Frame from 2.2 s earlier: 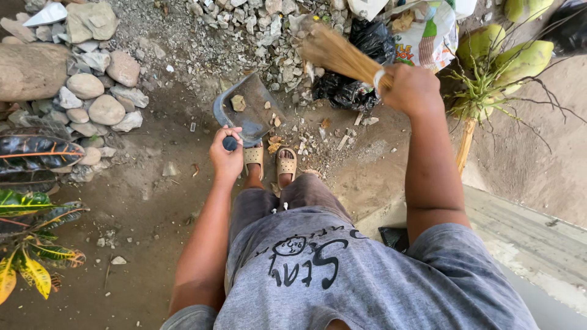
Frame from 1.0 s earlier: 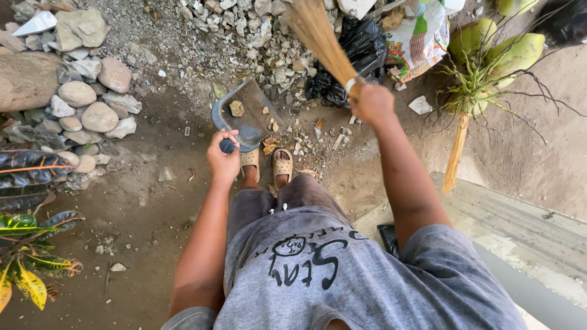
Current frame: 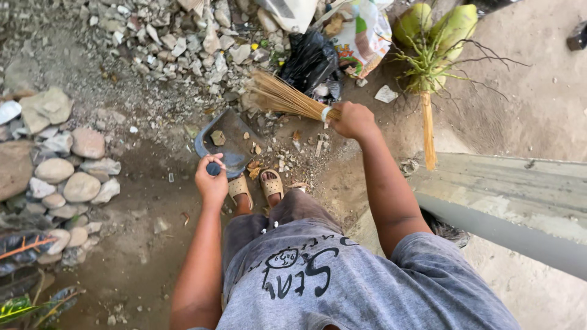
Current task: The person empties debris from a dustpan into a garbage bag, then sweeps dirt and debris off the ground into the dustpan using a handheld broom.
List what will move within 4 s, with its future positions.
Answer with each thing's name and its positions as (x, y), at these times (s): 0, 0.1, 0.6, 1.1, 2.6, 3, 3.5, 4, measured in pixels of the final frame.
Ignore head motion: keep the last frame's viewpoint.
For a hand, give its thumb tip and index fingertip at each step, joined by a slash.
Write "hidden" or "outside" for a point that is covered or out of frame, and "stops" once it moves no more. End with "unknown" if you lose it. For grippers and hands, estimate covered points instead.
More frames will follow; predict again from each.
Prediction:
straw hand broom: (299, 103) (296, 93) (305, 97) (295, 126) (251, 140) (230, 131) (166, 115) (129, 122)
blue-gray long-handled dustpan: (227, 143) (232, 140) (235, 135) (219, 143) (198, 180) (197, 191) (182, 192) (146, 195)
left hand: (222, 166)/(218, 164) (225, 163)/(222, 161) (226, 162)/(223, 159) (213, 172)/(210, 170) (203, 218)/(198, 218) (203, 224)/(199, 225) (195, 228)/(189, 231) (159, 223)/(153, 223)
right hand: (328, 123)/(332, 108) (322, 124)/(330, 115) (337, 123)/(341, 106) (329, 140)/(329, 125) (280, 141)/(280, 134) (256, 135)/(256, 131) (205, 133)/(199, 114) (166, 122)/(157, 105)

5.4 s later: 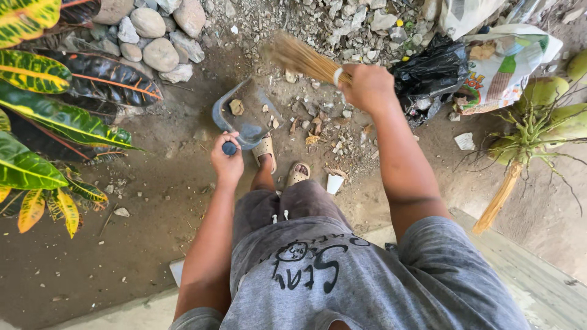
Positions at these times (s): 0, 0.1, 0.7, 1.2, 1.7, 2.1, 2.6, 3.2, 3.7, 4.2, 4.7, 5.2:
straw hand broom: (314, 64) (305, 54) (352, 97) (361, 119) (362, 134) (339, 147) (371, 169) (368, 203) (383, 196) (400, 190) (392, 187) (392, 165)
blue-gray long-handled dustpan: (246, 112) (251, 113) (271, 134) (281, 148) (280, 155) (275, 155) (276, 161) (286, 168) (308, 170) stops
pile of dry leaves and debris: (314, 128) (314, 128) (314, 128) (314, 128) (314, 128) (316, 141) (326, 147) (327, 157) (333, 147) stops
left hand: (237, 145)/(234, 144) (239, 147)/(238, 145) (259, 164)/(257, 163) (270, 179)/(269, 177) (266, 187)/(266, 185) (269, 188)/(269, 185) (271, 193)/(272, 188) (279, 196)/(279, 192) (296, 202)/(296, 198) (313, 200)/(316, 196) (311, 203)/(315, 198) (308, 205)/(312, 199)
right hand: (342, 86)/(345, 72) (334, 89)/(335, 76) (374, 133)/(378, 117) (389, 148)/(395, 134) (394, 157)/(400, 143) (365, 172)/(368, 162) (370, 211)/(366, 210) (388, 246)/(374, 242) (381, 216)/(372, 216) (394, 224)/(390, 216) (399, 227)/(396, 215) (401, 209)/(406, 189)

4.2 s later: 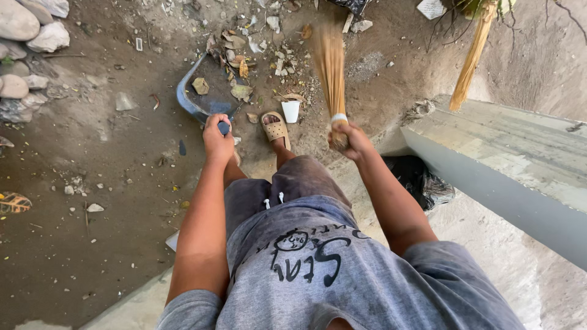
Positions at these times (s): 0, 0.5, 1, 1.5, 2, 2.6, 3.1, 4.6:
straw hand broom: (334, 84) (319, 83) (306, 53) (259, 61) (230, 50) (204, 65) (178, 33) (263, 135)
blue-gray long-handled dustpan: (209, 91) (209, 93) (205, 91) (185, 92) (160, 83) (152, 87) (135, 90) (174, 98)
pile of dry leaves and debris: (235, 57) (235, 57) (235, 57) (218, 59) (202, 61) (194, 72) (190, 70) (222, 94)
left hand: (229, 129)/(226, 122) (229, 132)/(226, 125) (224, 136)/(221, 126) (181, 136)/(174, 129) (168, 128)/(164, 118) (147, 132)/(140, 122) (147, 133)/(139, 125) (178, 142)/(178, 139)
right hand: (337, 127)/(335, 121) (339, 128)/(338, 116) (332, 105)/(336, 79) (283, 104)/(285, 87) (250, 99)/(258, 87) (233, 102)/(237, 89) (202, 71)/(209, 51) (285, 191)/(296, 181)

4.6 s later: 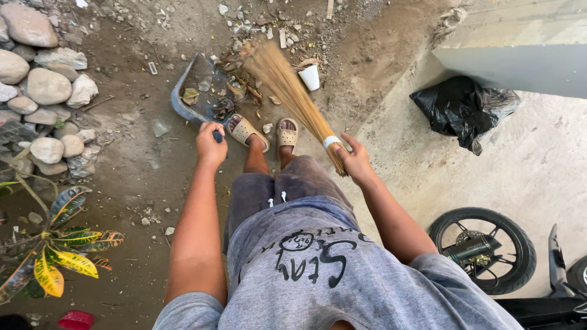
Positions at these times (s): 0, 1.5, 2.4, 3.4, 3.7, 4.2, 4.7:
straw hand broom: (295, 101) (346, 93) (344, 75) (272, 63) (239, 107) (217, 69) (224, 115)
blue-gray long-handled dustpan: (203, 93) (218, 103) (213, 104) (194, 109) (184, 112) (176, 125) (175, 123)
white disposable cup: (310, 77) (310, 77) (310, 77) (310, 77) (310, 77) (310, 77) (193, 58)
pile of dry leaves and debris: (240, 81) (234, 81) (234, 81) (234, 81) (216, 99) (218, 99) (206, 106)
left hand: (220, 136)/(220, 132) (239, 139)/(238, 135) (241, 139)/(241, 136) (221, 154)/(216, 147) (214, 157)/(207, 152) (198, 165)/(190, 160) (198, 169)/(192, 164)
right hand: (336, 148)/(343, 136) (364, 132)/(361, 127) (369, 98)/(366, 98) (293, 109)/(301, 95) (278, 143)/(285, 128) (246, 117)/(253, 98) (259, 166)/(265, 146)

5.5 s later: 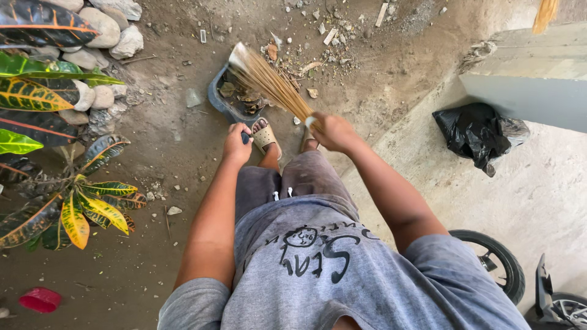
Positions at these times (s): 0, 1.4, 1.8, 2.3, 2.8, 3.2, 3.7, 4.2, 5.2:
straw hand broom: (277, 90) (286, 123) (345, 132) (291, 103) (298, 96) (293, 73) (271, 109) (296, 90) outside
blue-gray long-handled dustpan: (238, 93) (234, 89) (239, 86) (241, 87) (239, 85) (238, 85) (239, 90) (243, 68) (216, 46)
white disposable cup: (238, 56) (233, 77) (232, 73) (233, 75) (234, 74) (233, 75) (227, 89) (226, 64) (213, 72)
pile of dry leaves and debris: (248, 93) (241, 96) (249, 88) (243, 97) (246, 93) (245, 95) (243, 103) (244, 74) (238, 72)
left hand: (252, 139)/(247, 132) (245, 147)/(250, 143) (249, 146)/(252, 142) (246, 133)/(241, 126) (253, 137)/(249, 130) (258, 134)/(247, 123) (239, 122)/(236, 127) (212, 105)/(212, 110) (224, 87)/(225, 93)
right hand: (312, 129)/(311, 115) (314, 158)/(308, 160) (347, 164)/(338, 166) (321, 142)/(314, 142) (317, 130)/(319, 120) (325, 122)/(326, 110) (306, 146)/(304, 139) (342, 135)/(338, 124) outside

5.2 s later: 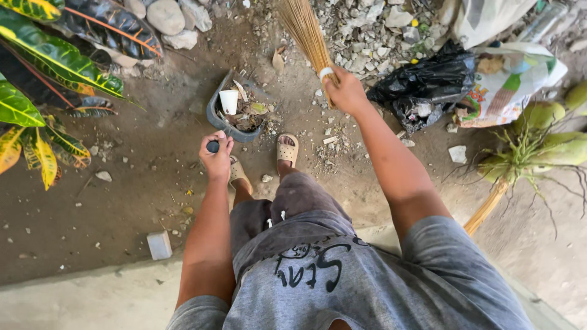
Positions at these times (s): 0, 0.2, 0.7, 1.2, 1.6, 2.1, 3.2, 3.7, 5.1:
straw hand broom: (310, 39) (300, 36) (269, 33) (261, 74) (289, 88) (288, 112) (285, 136) (311, 181) (365, 202)
blue-gray long-handled dustpan: (238, 106) (236, 111) (230, 106) (229, 107) (231, 110) (233, 113) (214, 134) (215, 153) (281, 167)
white disposable cup: (229, 102) (226, 107) (222, 106) (220, 106) (222, 108) (222, 110) (205, 128) (205, 146) (271, 162)
pile of dry leaves and debris: (248, 116) (245, 119) (241, 116) (238, 117) (241, 119) (241, 121) (220, 143) (220, 160) (285, 173)
left hand: (222, 135)/(221, 139) (223, 138)/(221, 142) (243, 133)/(237, 137) (248, 133)/(242, 137) (247, 140)/(241, 142) (247, 144)/(241, 145) (203, 176)/(197, 177) (203, 186)/(196, 190) (250, 200)/(246, 203)
right hand: (326, 81)/(333, 67) (318, 72)/(324, 61) (291, 70)/(295, 55) (294, 116)/(296, 103) (329, 121)/(331, 104) (335, 133)/(335, 126) (291, 180)/(302, 169) (320, 228)/(325, 220) (353, 239)/(360, 232)

